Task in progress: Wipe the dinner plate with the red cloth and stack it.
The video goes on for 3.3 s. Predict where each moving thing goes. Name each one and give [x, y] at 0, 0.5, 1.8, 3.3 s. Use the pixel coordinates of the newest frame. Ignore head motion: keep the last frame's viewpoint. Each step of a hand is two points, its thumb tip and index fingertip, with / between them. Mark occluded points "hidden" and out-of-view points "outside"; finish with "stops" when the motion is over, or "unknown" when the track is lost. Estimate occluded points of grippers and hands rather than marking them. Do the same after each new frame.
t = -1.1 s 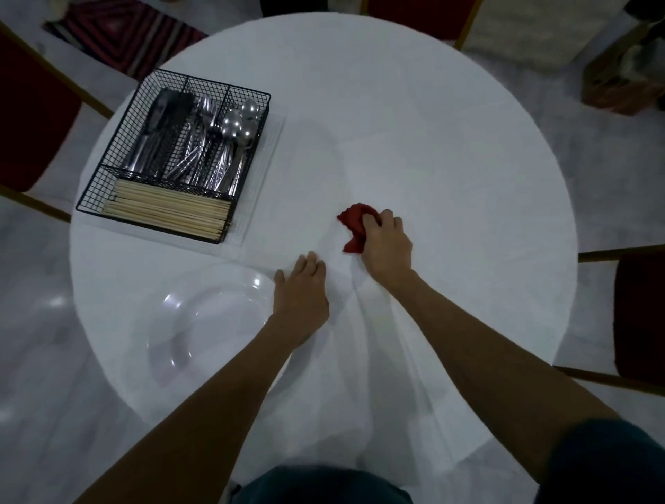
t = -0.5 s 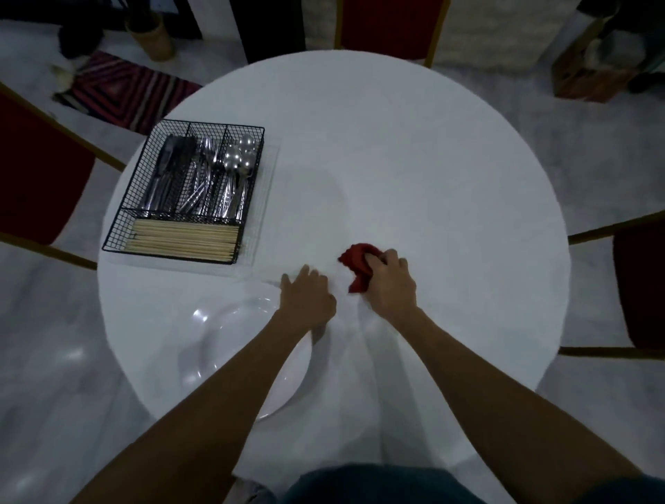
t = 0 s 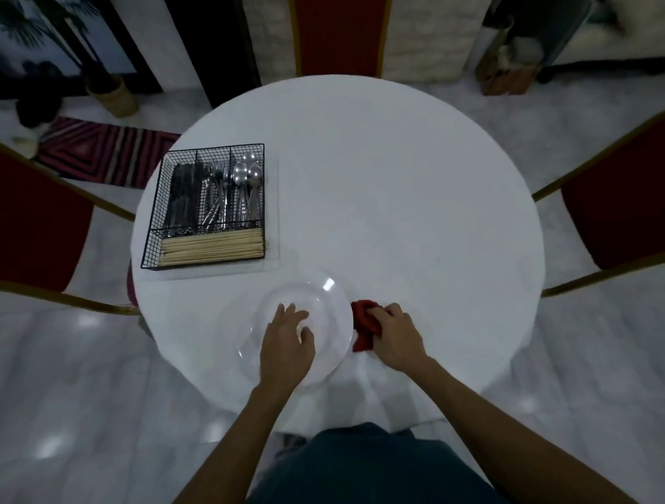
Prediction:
red cloth: [365, 323] [367, 360] [373, 348] [373, 348]
white dinner plate: [298, 327] [290, 329] [229, 329] [211, 321]
left hand: [305, 327]/[307, 312] [237, 357]/[230, 333] [183, 366]/[175, 343] [163, 355]/[163, 339]
right hand: [373, 335]/[369, 312] [367, 346]/[378, 334] [275, 308]/[268, 290] [259, 303]/[266, 280]

